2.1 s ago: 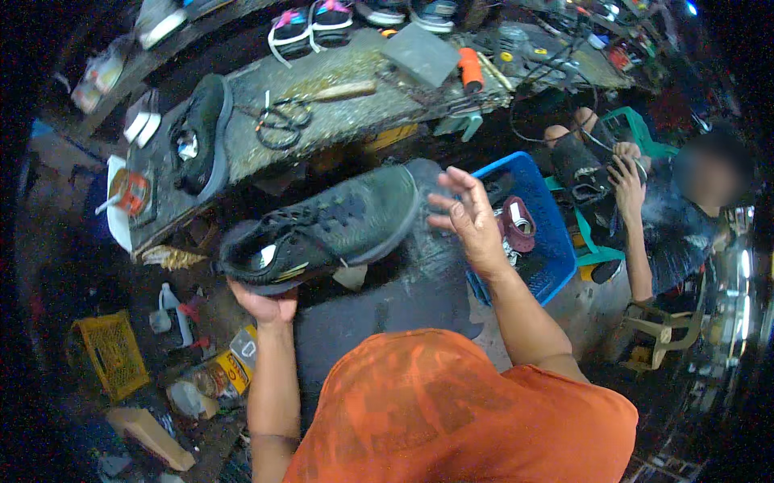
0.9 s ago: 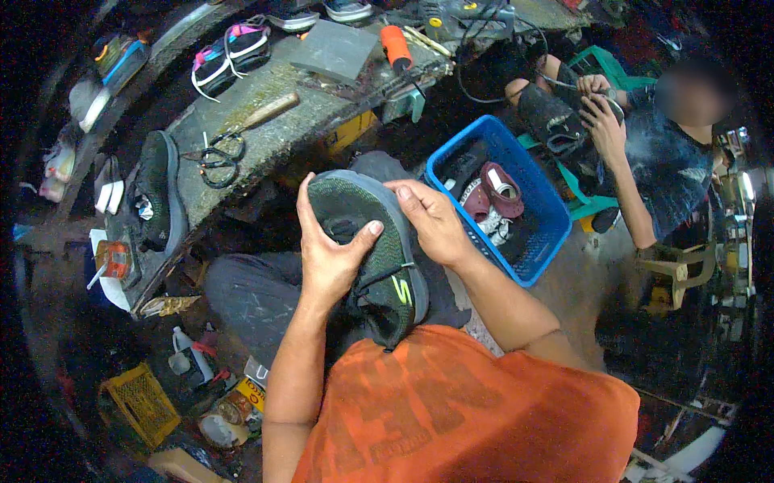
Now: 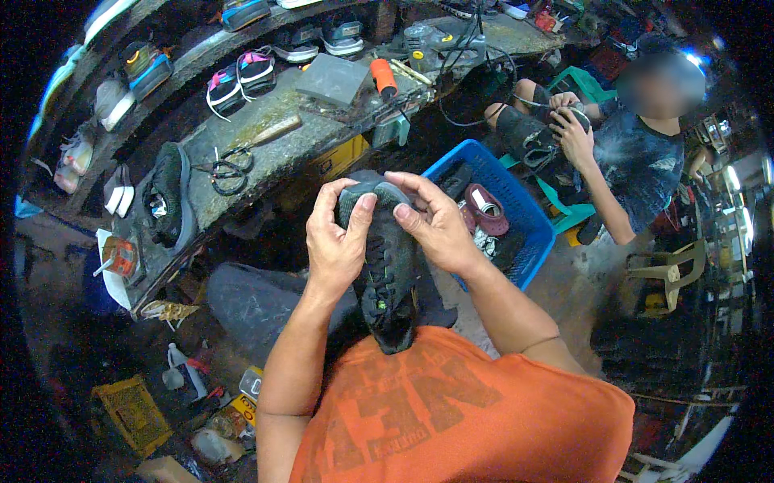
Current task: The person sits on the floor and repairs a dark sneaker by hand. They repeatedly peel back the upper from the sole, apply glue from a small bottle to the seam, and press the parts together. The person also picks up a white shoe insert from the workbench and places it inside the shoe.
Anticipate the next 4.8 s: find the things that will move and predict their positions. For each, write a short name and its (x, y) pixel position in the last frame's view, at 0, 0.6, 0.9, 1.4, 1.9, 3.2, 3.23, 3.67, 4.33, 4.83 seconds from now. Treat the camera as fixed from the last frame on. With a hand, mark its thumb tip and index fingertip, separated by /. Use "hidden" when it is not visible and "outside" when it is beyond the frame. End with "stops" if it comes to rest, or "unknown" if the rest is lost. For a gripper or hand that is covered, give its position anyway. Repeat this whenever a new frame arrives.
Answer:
dark green sneaker with gray sole: (382, 260) (389, 259) (389, 263) (391, 265) (383, 248) (351, 273) (352, 272) (375, 275) (365, 273) (361, 273)
left hand: (372, 193)/(358, 184) (383, 191)/(371, 183) (383, 195)/(372, 185) (384, 200)/(373, 185) (361, 215)/(336, 209) (327, 231)/(332, 224) (331, 227)/(335, 224) (375, 226)/(364, 229) (358, 228)/(345, 235) (349, 230)/(338, 236)
right hand: (393, 204)/(387, 179) (388, 184)/(383, 175) (384, 183)/(383, 179) (388, 184)/(387, 183) (388, 198)/(377, 178) (348, 234)/(327, 203) (348, 231)/(330, 202) (389, 202)/(362, 211) (363, 199)/(360, 200) (340, 197)/(336, 199)

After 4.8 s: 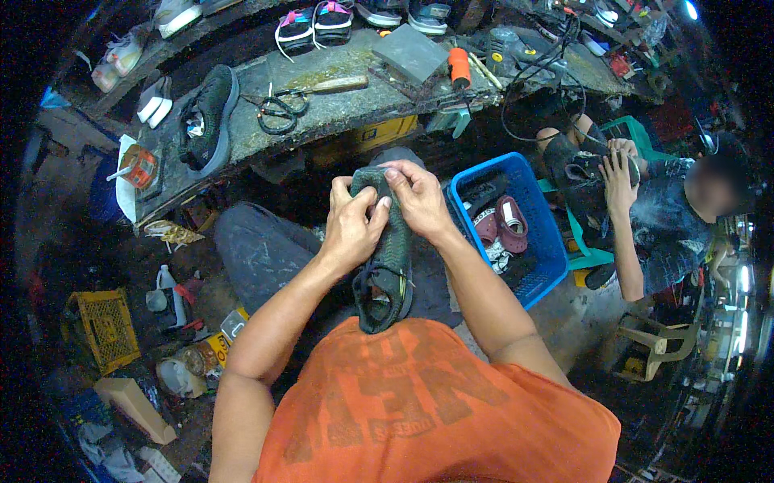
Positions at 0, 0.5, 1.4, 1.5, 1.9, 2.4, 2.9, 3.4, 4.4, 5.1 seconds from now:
dark green sneaker with gray sole: (385, 250) (372, 245) (353, 245) (356, 246) (361, 240) (354, 245) (352, 248) (406, 227) (435, 236) (443, 232)
left hand: (386, 204)/(373, 207) (362, 200)/(350, 210) (359, 232)/(330, 243) (358, 234)/(334, 246) (366, 231)/(335, 223) (348, 233)/(331, 222) (342, 233)/(346, 237) (403, 206)/(400, 218) (445, 213)/(428, 235) (451, 210)/(436, 229)
right hand: (387, 170)/(381, 170) (380, 168)/(366, 172) (373, 216)/(366, 200) (374, 214)/(367, 201) (377, 223)/(374, 200) (363, 229)/(361, 204) (368, 223)/(357, 207) (424, 189)/(406, 186) (450, 210)/(436, 206) (464, 219)/(469, 218)

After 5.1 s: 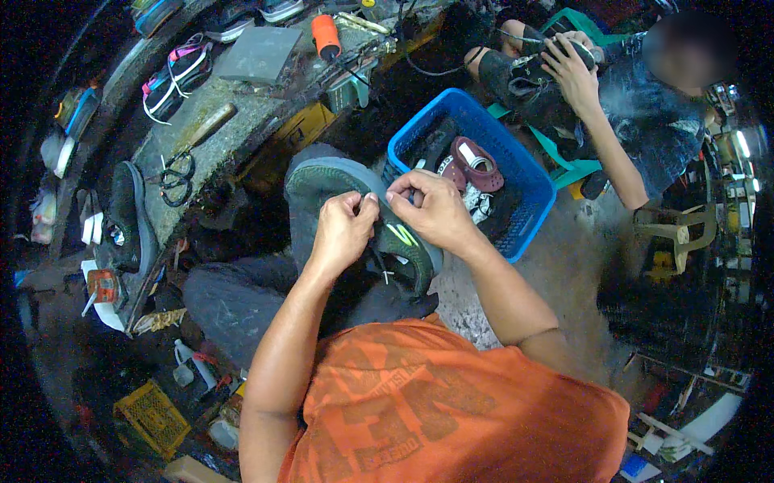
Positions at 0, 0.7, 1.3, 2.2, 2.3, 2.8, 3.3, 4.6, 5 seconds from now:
dark green sneaker with gray sole: (375, 222) (379, 217) (380, 217) (376, 219) (377, 218) (373, 219) (373, 220) (352, 229) (338, 224)
left hand: (374, 194)/(368, 221) (378, 190)/(374, 216) (380, 189)/(376, 215) (375, 190)/(372, 216) (374, 190)/(370, 215) (371, 190)/(366, 217) (371, 192)/(368, 218) (348, 187)/(332, 202) (329, 189)/(321, 206)
right hand: (391, 199)/(398, 194) (394, 180)/(395, 179) (415, 154)/(416, 149) (400, 180)/(389, 180) (399, 185)/(387, 185) (449, 147)/(454, 136) (379, 175)/(375, 175) (356, 194)/(368, 195) (341, 181)/(348, 184)

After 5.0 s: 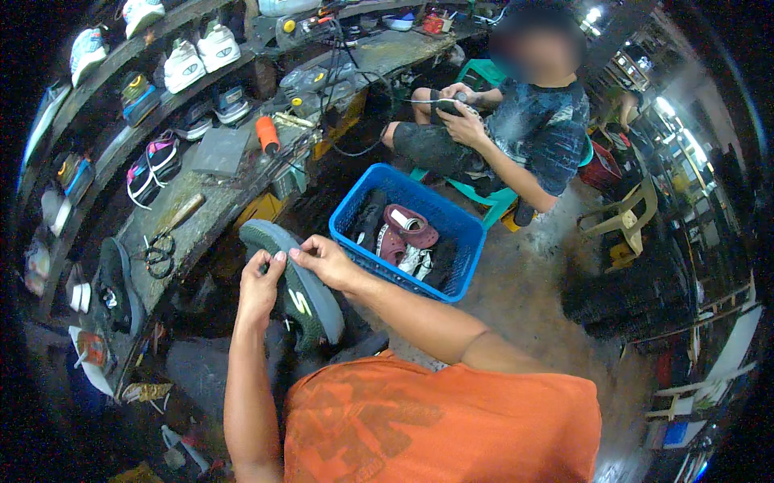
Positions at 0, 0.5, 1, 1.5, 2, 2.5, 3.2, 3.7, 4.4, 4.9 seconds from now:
dark green sneaker with gray sole: (294, 285) (306, 276) (315, 267) (310, 270) (317, 269) (321, 268) (313, 273) (310, 273) (316, 271) (308, 275)
left hand: (282, 255)/(279, 270) (298, 238)/(297, 254) (314, 230)/(310, 239) (295, 220)/(291, 239) (305, 225)/(296, 235) (312, 227)/(303, 229) (300, 237)/(294, 249) (305, 234)/(288, 250) (313, 251)/(305, 256) (293, 227)/(286, 251)
right hand: (292, 251)/(298, 254) (309, 221)/(293, 237) (324, 221)/(310, 232) (311, 227)/(302, 237) (322, 227)/(312, 236) (314, 219)/(308, 231) (307, 226)/(308, 235) (313, 220)/(303, 239) (310, 228)/(306, 236) (299, 229)/(293, 234)

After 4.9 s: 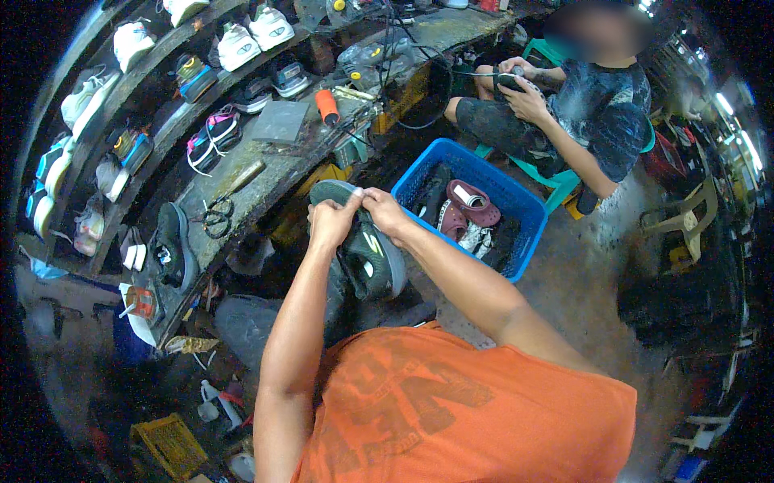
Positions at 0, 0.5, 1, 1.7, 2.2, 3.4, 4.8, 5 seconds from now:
dark green sneaker with gray sole: (364, 242) (368, 243) (365, 246) (364, 238) (355, 236) (356, 258) (330, 267) (331, 266)
left hand: (352, 195)/(344, 218) (359, 206)/(350, 221) (349, 220)/(345, 236) (344, 209)/(338, 224) (306, 203)/(331, 193) (334, 211)/(333, 209) (313, 213)/(311, 216) (313, 212)/(309, 215)
right hand: (358, 196)/(352, 202) (357, 197)/(361, 202) (354, 201)/(358, 202) (350, 196)/(354, 190) (350, 186)/(348, 179) (328, 201)/(345, 189) (322, 211)/(331, 225) (326, 213)/(339, 225)

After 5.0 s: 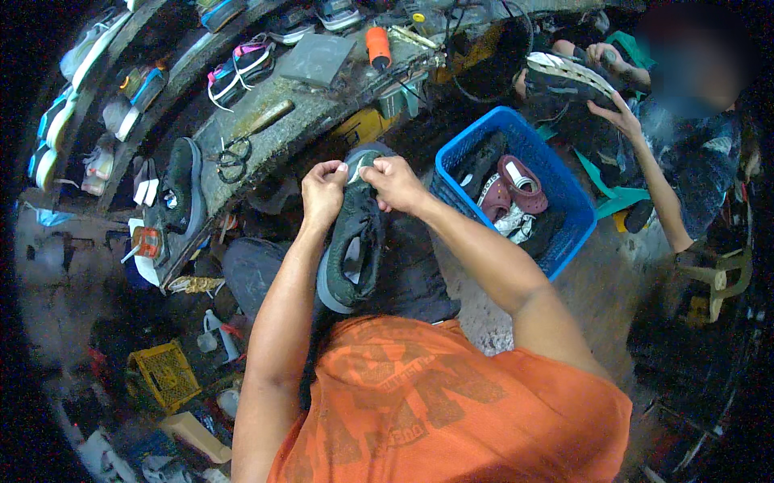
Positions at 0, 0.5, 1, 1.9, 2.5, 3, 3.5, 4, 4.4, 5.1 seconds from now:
dark green sneaker with gray sole: (353, 229) (352, 228) (358, 235) (355, 251) (360, 260) (401, 192) (448, 176) (451, 162) (448, 162) (454, 139)
left hand: (344, 165)/(339, 167) (353, 157)/(346, 160) (355, 153)/(353, 157) (342, 188)/(348, 188) (353, 187)/(357, 196) (399, 123)/(390, 130) (440, 115)/(426, 116) (441, 92)/(420, 83) (440, 94)/(417, 83) unknown
right hand: (358, 170)/(371, 186) (355, 171)/(368, 187) (352, 181)/(371, 194) (332, 220)/(358, 219) (343, 240)/(368, 242) (428, 105)/(418, 99) (460, 116)/(449, 104) (460, 105)/(452, 87) (457, 108)/(452, 86) (460, 90)/(460, 61)

